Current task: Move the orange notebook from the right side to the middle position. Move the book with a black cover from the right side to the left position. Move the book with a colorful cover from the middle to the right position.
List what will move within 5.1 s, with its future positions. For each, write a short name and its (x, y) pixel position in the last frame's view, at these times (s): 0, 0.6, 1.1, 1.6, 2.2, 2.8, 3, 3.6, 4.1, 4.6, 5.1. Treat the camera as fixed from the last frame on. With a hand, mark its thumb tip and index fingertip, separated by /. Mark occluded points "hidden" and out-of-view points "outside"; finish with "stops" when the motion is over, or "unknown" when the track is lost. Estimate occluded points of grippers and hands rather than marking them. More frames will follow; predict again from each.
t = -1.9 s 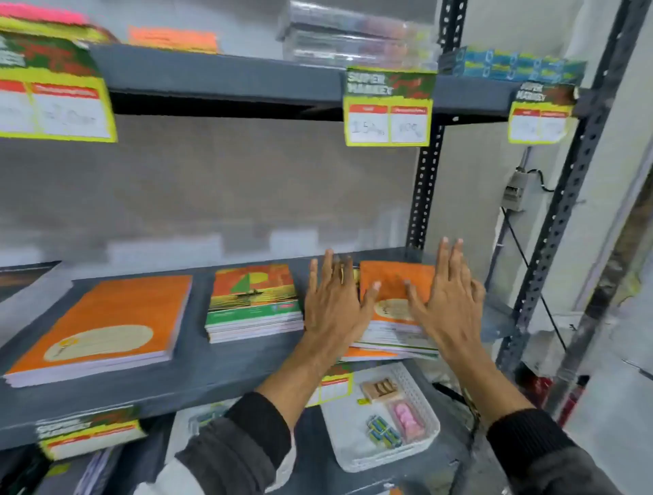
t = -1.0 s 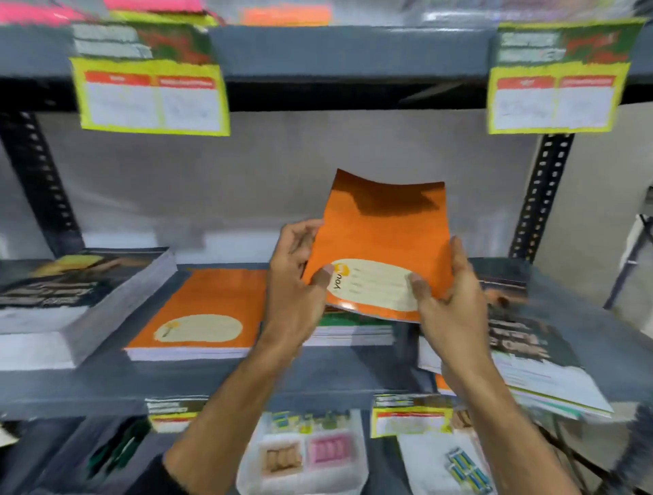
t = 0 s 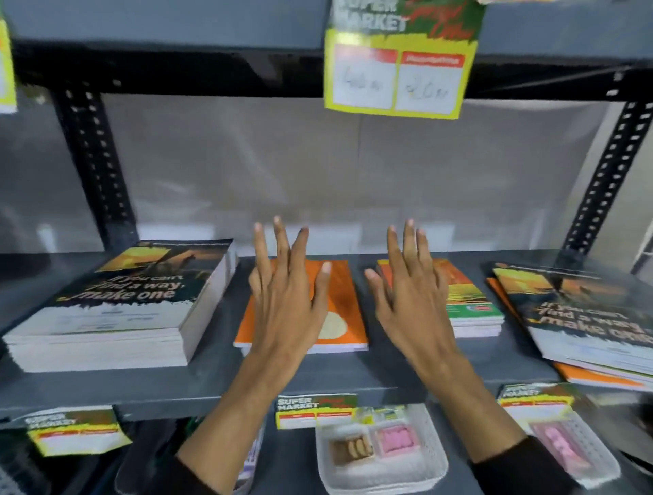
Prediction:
black book with slogan cover: (587, 316) (587, 316) (590, 303) (388, 239) (171, 278) (146, 285) stops
colorful sailboat book: hidden hidden hidden (588, 326) (588, 326) (588, 326) (588, 326) (618, 340) (613, 254) (231, 222) (202, 238)
left hand: (323, 263)/(302, 228) (582, 305)/(531, 266) (563, 295)/(545, 247) (333, 234)/(307, 182) (84, 280)/(72, 239) (252, 218)/(233, 171) (392, 230)/(372, 187) (598, 332)/(568, 283) (557, 259)/(548, 203) (194, 234)/(158, 181) (167, 247)/(135, 201)
right hand: (372, 268)/(396, 226) (622, 308)/outside (641, 316)/outside (440, 253)/(455, 205) (184, 281)/(174, 251) (294, 219)/(323, 164) (426, 222)/(467, 167) (618, 331)/outside (635, 255)/outside (274, 227)/(284, 177) (246, 238)/(246, 193)

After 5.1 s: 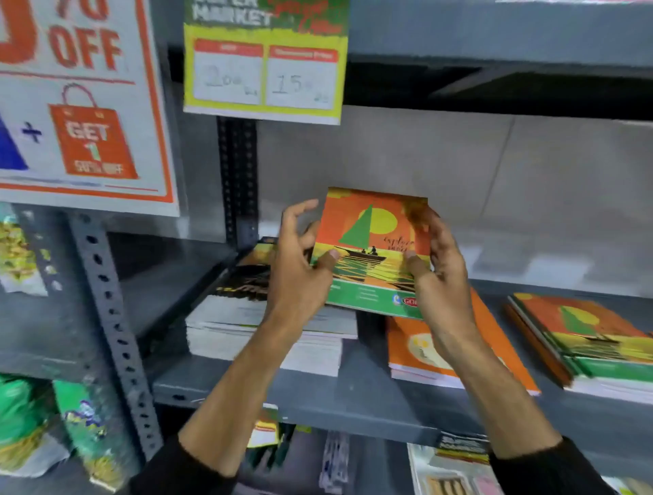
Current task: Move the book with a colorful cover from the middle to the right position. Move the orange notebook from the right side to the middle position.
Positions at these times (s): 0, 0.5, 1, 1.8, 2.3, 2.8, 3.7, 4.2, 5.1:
colorful sailboat book: (373, 251) (608, 303) (606, 340) stops
orange notebook: outside outside outside outside (595, 255) (434, 316) (439, 318) (442, 320) (444, 320)
left hand: (335, 256)/(317, 208) (561, 308)/(568, 261) (627, 320)/(601, 281) outside (566, 272)/(587, 223) (394, 318)/(409, 288) (400, 363)/(398, 336) (401, 362)/(399, 341) (394, 362)/(401, 345)
right hand: (408, 256)/(418, 209) (645, 313)/(646, 261) outside outside outside (494, 343)/(490, 308) (505, 384)/(503, 352) (509, 382)/(505, 361) (515, 381)/(509, 371)

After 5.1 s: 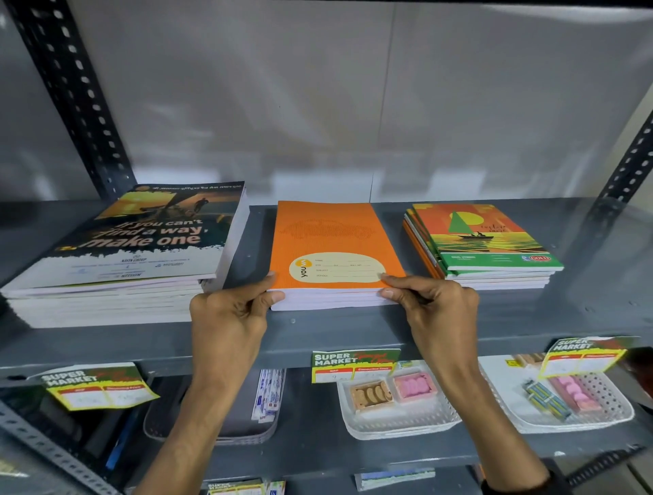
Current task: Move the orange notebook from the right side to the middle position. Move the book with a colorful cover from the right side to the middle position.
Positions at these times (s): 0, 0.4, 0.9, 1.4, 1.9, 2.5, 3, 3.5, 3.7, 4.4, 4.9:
left hand: (272, 294)/(274, 276) (275, 296)/(273, 276) (462, 270)/(448, 246) (465, 270)/(455, 248) (450, 268)/(449, 251) (451, 268)/(450, 249) (451, 269)/(451, 252) (455, 266)/(450, 247) (448, 219)/(488, 234) (430, 221)/(478, 229) (441, 187)/(420, 181)
right hand: (390, 291)/(384, 283) (388, 290)/(385, 276) (551, 220)/(539, 208) (543, 269)/(538, 248) (547, 269)/(541, 253) (547, 269)/(540, 254) (553, 271)/(550, 262) (562, 266)/(550, 243) (592, 215)/(523, 227) (525, 219)/(509, 232) (548, 170)/(528, 163)

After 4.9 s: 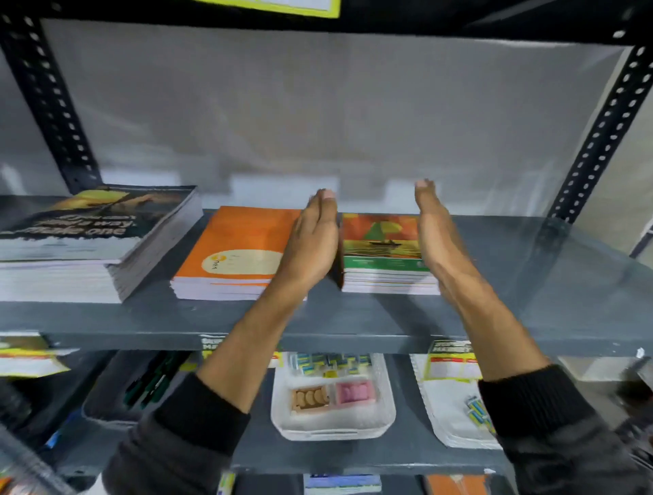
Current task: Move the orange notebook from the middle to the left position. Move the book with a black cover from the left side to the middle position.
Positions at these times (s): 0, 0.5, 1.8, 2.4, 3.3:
left hand: (327, 193)/(324, 189) (183, 250)/(206, 254) (172, 285)/(190, 262) (21, 227)/(30, 218) outside
right hand: (422, 182)/(427, 177) (305, 238)/(309, 238) (285, 288)/(284, 266) (122, 219)/(152, 193) (50, 254)/(65, 239)

